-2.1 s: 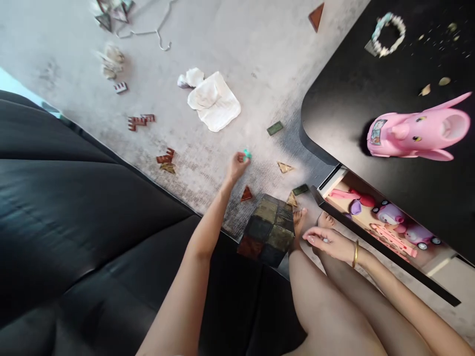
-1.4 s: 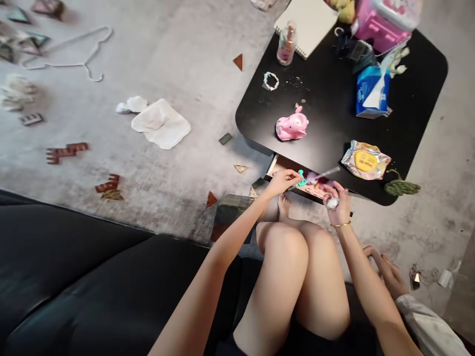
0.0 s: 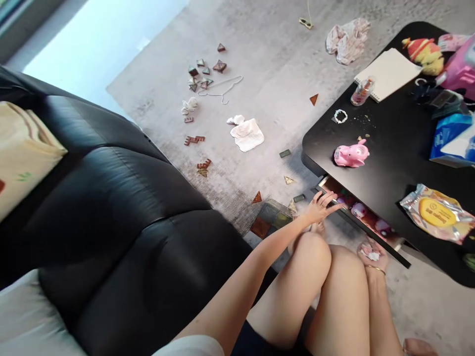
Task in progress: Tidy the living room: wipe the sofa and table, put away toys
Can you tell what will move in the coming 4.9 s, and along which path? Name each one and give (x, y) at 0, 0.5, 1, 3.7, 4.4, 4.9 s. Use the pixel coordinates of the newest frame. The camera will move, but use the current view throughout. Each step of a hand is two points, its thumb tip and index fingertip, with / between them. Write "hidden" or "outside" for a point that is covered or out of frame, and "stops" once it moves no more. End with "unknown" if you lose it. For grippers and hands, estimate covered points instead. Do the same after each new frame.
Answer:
crumpled white tissue: (373, 255) (439, 220) (270, 28) hidden hidden hidden
white cloth: (247, 134) (247, 134) (247, 134) (155, 99) (112, 59) outside
small crumpled off-white cloth: (190, 105) (190, 105) (190, 105) (190, 105) (157, 41) outside
left hand: (331, 212)/(343, 209) (302, 181)/(309, 169) (194, 81)/(194, 72) (101, 56)/(110, 61) outside/(46, 3) unknown
right hand: (376, 240)/(374, 241) (433, 190)/(428, 187) (247, 4)/(260, 31) (125, 49)/(143, 55) outside/(120, 6) outside

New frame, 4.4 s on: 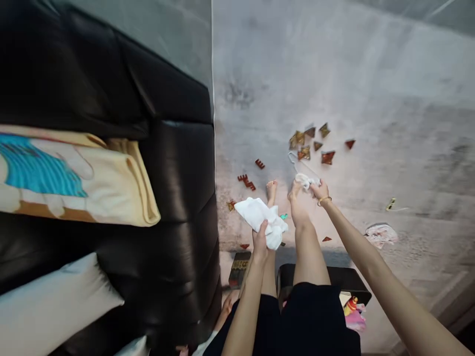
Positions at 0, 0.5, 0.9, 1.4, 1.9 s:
white cloth: (261, 220) (374, 196) outside outside outside
small crumpled off-white cloth: (305, 181) (442, 277) outside outside outside
right hand: (308, 185)/(312, 180) outside outside unknown

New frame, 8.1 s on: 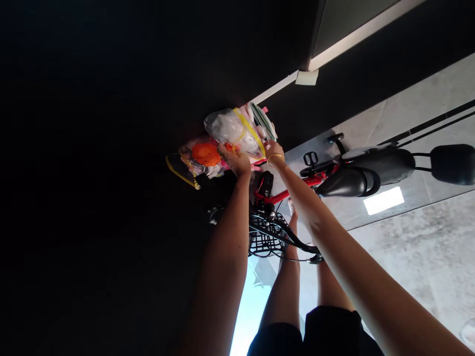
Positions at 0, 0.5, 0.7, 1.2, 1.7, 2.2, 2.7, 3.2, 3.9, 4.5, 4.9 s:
white plastic straw: hidden hidden (294, 169) outside outside outside outside outside outside outside outside
pink bag with red trim: (256, 129) (242, 132) (242, 135) (243, 143) (243, 143) hidden hidden hidden hidden hidden hidden
right hand: (263, 147)/(265, 145) (262, 149)/(263, 155) (288, 151)/(281, 159) outside outside outside outside outside outside outside outside

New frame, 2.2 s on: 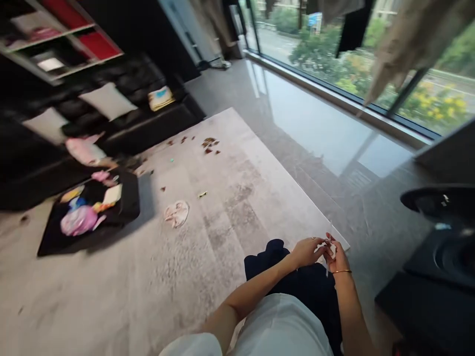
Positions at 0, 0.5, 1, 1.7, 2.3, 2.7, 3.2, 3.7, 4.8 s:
small mint-green toy: (171, 160) (171, 160) (171, 160) (171, 160) (171, 160) (171, 160) (162, 163) hidden (181, 45)
white plastic straw: (342, 266) (262, 167) (205, 147) (155, 130) (146, 120) (160, 129) hidden hidden (140, 7)
crumpled white tissue: (330, 250) (267, 174) (189, 166) (156, 133) hidden hidden hidden hidden hidden
white wire hanger: hidden hidden hidden (188, 150) (188, 150) (188, 150) (185, 150) (163, 138) (132, 5)
left hand: (324, 249)/(326, 244) (257, 180)/(259, 179) (177, 180)/(184, 180) (136, 159)/(141, 158) (124, 138)/(127, 138) (139, 140)/(142, 141) (161, 159)/(159, 160) (151, 146)/(152, 145) (163, 28)/(165, 26)
right hand: (329, 241)/(327, 235) (256, 166)/(262, 170) (178, 168)/(185, 169) (151, 133)/(154, 134) (142, 122)/(146, 123) (159, 130)/(159, 131) (180, 150)/(182, 151) (163, 137)/(164, 138) (138, 9)/(142, 14)

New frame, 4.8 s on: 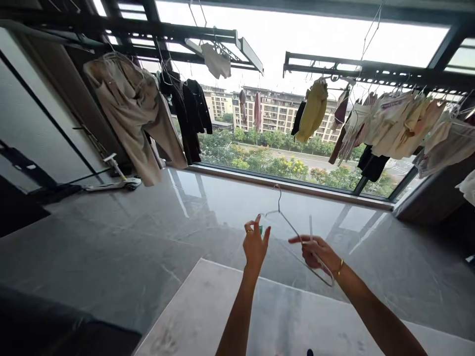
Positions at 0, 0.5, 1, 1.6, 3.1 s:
small mint-green toy: (260, 230) (238, 208) (247, 186) (262, 281) hidden
white plastic straw: (311, 233) hidden hidden (259, 268) hidden
white wire hanger: (295, 240) (282, 142) (276, 97) hidden hidden
left hand: (266, 228)/(261, 220) (241, 203)/(244, 203) (243, 179)/(248, 180) (262, 273)/(253, 280) unknown

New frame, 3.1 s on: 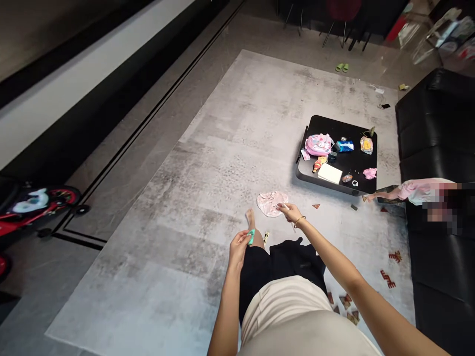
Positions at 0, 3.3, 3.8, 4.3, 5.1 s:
white plastic straw: hidden hidden (352, 74) (373, 89) (413, 20)
crumpled white tissue: hidden hidden (352, 74) (372, 87) (409, 20)
green knitted pouch: (370, 132) (370, 132) (370, 132) (378, 104) (392, 58)

